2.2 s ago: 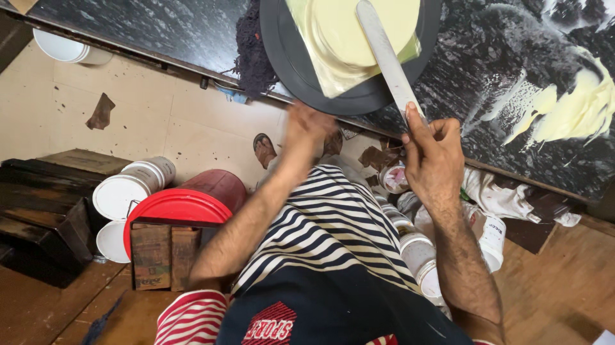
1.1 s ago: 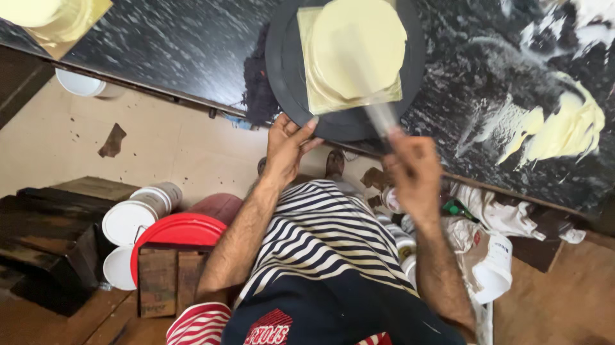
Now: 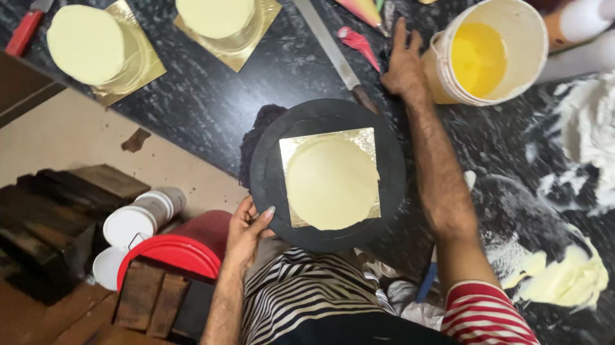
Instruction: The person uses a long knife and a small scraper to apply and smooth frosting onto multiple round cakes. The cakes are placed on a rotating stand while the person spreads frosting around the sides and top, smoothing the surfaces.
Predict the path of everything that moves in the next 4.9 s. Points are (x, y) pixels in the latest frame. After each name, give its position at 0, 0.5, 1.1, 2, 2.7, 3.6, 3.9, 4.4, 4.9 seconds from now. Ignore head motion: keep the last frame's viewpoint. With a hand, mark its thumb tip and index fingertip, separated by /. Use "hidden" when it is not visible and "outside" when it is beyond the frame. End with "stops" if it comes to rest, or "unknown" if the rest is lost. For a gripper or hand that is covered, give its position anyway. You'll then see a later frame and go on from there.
dark grey round cake turntable: (328, 175) (328, 175) (325, 180) (330, 213) (329, 232) (325, 218) (325, 226) (326, 228) (326, 234)
round frosted cake on gold board: (332, 182) (330, 184) (332, 182) (332, 208) (329, 227) (327, 215) (325, 222) (326, 225) (326, 229)
metal scraper with black grip: hidden (378, 94) (418, 150) (382, 308) (365, 287) (363, 279) (362, 280) (352, 282) (347, 283)
left hand: (270, 210)/(266, 193) (266, 208)/(266, 193) (271, 195)/(259, 167) (276, 274)/(287, 240) (275, 305)/(298, 284) (257, 257)/(266, 221) (270, 309)/(296, 283) (266, 300)/(291, 269) (267, 307)/(290, 278)
right hand: (384, 79)/(402, 21) (366, 113)/(404, 88) (422, 152)/(429, 151) (380, 334)/(385, 332) (358, 298)/(360, 293) (352, 294)/(355, 287) (352, 295)/(355, 288) (343, 301)/(348, 296) (340, 302)/(347, 296)

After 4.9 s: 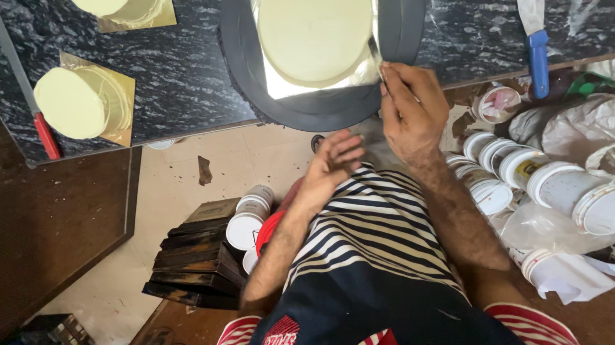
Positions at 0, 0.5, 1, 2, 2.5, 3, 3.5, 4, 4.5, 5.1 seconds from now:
dark grey round cake turntable: (323, 40) (320, 41) (293, 24) (210, 67) (282, 22) stops
round frosted cake on gold board: (316, 33) (315, 35) (287, 10) (203, 65) (270, 11) stops
metal scraper with black grip: (376, 56) (378, 60) (375, 86) hidden hidden hidden hidden hidden hidden hidden
left hand: (342, 169)/(341, 132) (338, 169)/(334, 128) (298, 118)/(288, 94) (277, 122)/(255, 108) (257, 217)/(244, 214) (238, 194)/(234, 192) (281, 181)/(280, 179) (280, 176)/(280, 172) (275, 178)/(274, 176) (270, 184)/(268, 180)
right hand: (386, 83)/(384, 64) (387, 86)/(385, 68) (391, 99)/(391, 83) outside (389, 140)/(364, 116) (260, 190)/(256, 183) (249, 54)/(246, 45) (275, 35)/(274, 20) (284, 62)/(300, 60) (256, 90)/(270, 90)

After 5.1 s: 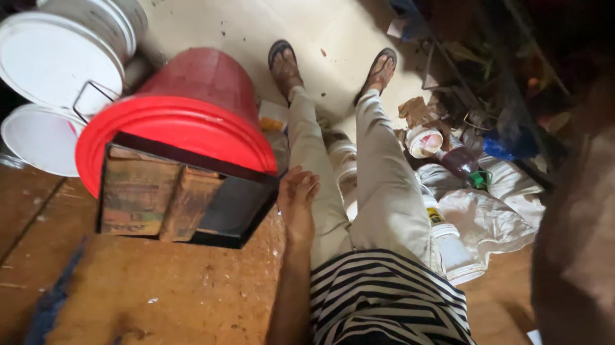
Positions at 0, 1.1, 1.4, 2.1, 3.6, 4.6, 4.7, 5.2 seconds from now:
white triangular icing comb: hidden (461, 205) (497, 222) (566, 241) (546, 218) (480, 258) (449, 248) outside
dark navy cloth: hidden outside hidden hidden hidden (472, 182) (453, 184) outside
left hand: (307, 181)/(299, 169) (392, 197)/(385, 179) (489, 223)/(484, 195) (554, 241)/(545, 224) outside (464, 199)/(449, 163) (466, 185)/(426, 151) outside
right hand: (474, 71)/(464, 78) (467, 209)/(481, 188) (510, 228)/(525, 203) (560, 263)/(611, 251) (556, 229)/(542, 231) (502, 260)/(480, 233) (463, 252)/(442, 237) outside

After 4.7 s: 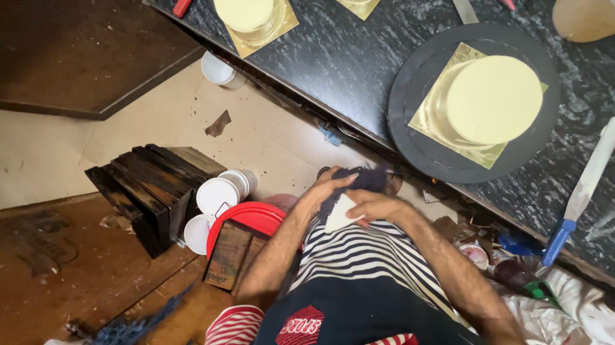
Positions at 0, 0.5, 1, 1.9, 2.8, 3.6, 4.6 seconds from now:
dark grey round cake turntable: (473, 103) (473, 103) (416, 106) (414, 105) (420, 110) (423, 105) (417, 97)
round frosted cake on gold board: (484, 103) (484, 103) (487, 113) (503, 114) (515, 114) (507, 108) (493, 100)
white triangular icing comb: (341, 215) (425, 236) (575, 191) (531, 151) (526, 150) stops
dark navy cloth: (356, 182) (387, 106) (359, 90) stops
left hand: (351, 173)/(342, 166) (355, 76)/(379, 79) (383, 55)/(377, 45) (389, 149)/(382, 154) (386, 80)/(389, 79) (364, 70)/(373, 74) (380, 179)/(391, 148)
right hand: (348, 215)/(339, 209) (415, 244)/(414, 236) (553, 216)/(557, 205) (483, 175)/(503, 165) (477, 176)/(497, 164) (480, 175)/(502, 163) (476, 176)/(496, 164)

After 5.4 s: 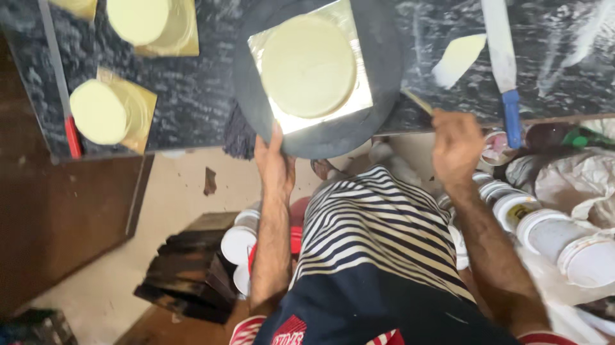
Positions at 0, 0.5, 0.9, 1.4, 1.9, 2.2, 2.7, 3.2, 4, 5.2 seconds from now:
dark grey round cake turntable: (318, 77) (297, 88) (307, 87) (318, 82) (325, 100) (324, 101) (318, 103) (346, 102) (325, 109) (320, 101)
round frosted cake on gold board: (308, 66) (282, 93) (293, 93) (308, 76) (323, 96) (328, 96) (320, 99) (341, 96) (310, 112) (302, 105)
metal scraper with black grip: hidden hidden outside (586, 108) (399, 96) (397, 95) (391, 100) (388, 107) (383, 118) (411, 102)
left hand: (276, 128)/(273, 116) (272, 143)/(268, 126) (288, 147)/(277, 128) (270, 118)/(251, 104) (266, 97)/(259, 82) (348, 174)/(354, 170) (305, 188)/(294, 153) (301, 166)/(293, 145) (280, 165)/(273, 148) (291, 183)/(272, 152)
right hand: (430, 124)/(428, 116) outside outside (605, 108)/(606, 119) (406, 93)/(415, 86) (403, 92)/(413, 88) (395, 98)/(404, 93) (540, 52)/(541, 47) (396, 133)/(403, 124) (409, 120)/(412, 111)

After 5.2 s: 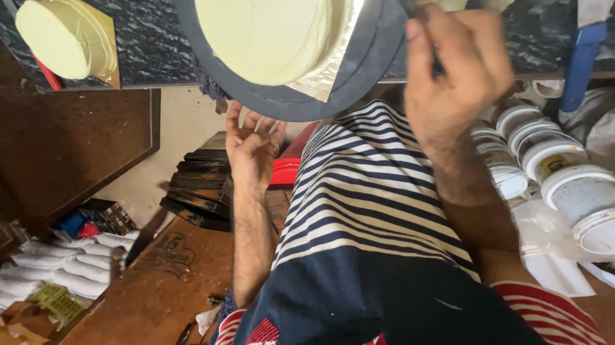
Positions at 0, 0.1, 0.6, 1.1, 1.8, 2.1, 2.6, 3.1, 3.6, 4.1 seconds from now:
round frosted cake on gold board: (269, 27) (273, 26) (272, 27) (269, 25) (265, 25) (261, 27) (262, 28) (256, 30) stops
metal scraper with black grip: (409, 10) (383, 18) (399, 15) (411, 7) (364, 19) (364, 12) (358, 24) (342, 24) (331, 29) (329, 22)
left hand: (265, 136)/(242, 97) (270, 137)/(248, 98) (267, 136)/(246, 96) (269, 139)/(246, 99) (270, 139)/(241, 97) (265, 135)/(233, 98) (266, 141)/(234, 98) (278, 145)/(251, 101) (284, 144)/(256, 103) (285, 146)/(263, 102)
right hand: (407, 40)/(410, 25) (392, 44)/(398, 29) (401, 40)/(405, 22) (406, 30)/(412, 17) (386, 38)/(391, 30) (390, 32)/(398, 22) (379, 39)/(382, 39) (369, 41)/(369, 33) (367, 48)/(368, 37) (362, 50)/(364, 40)

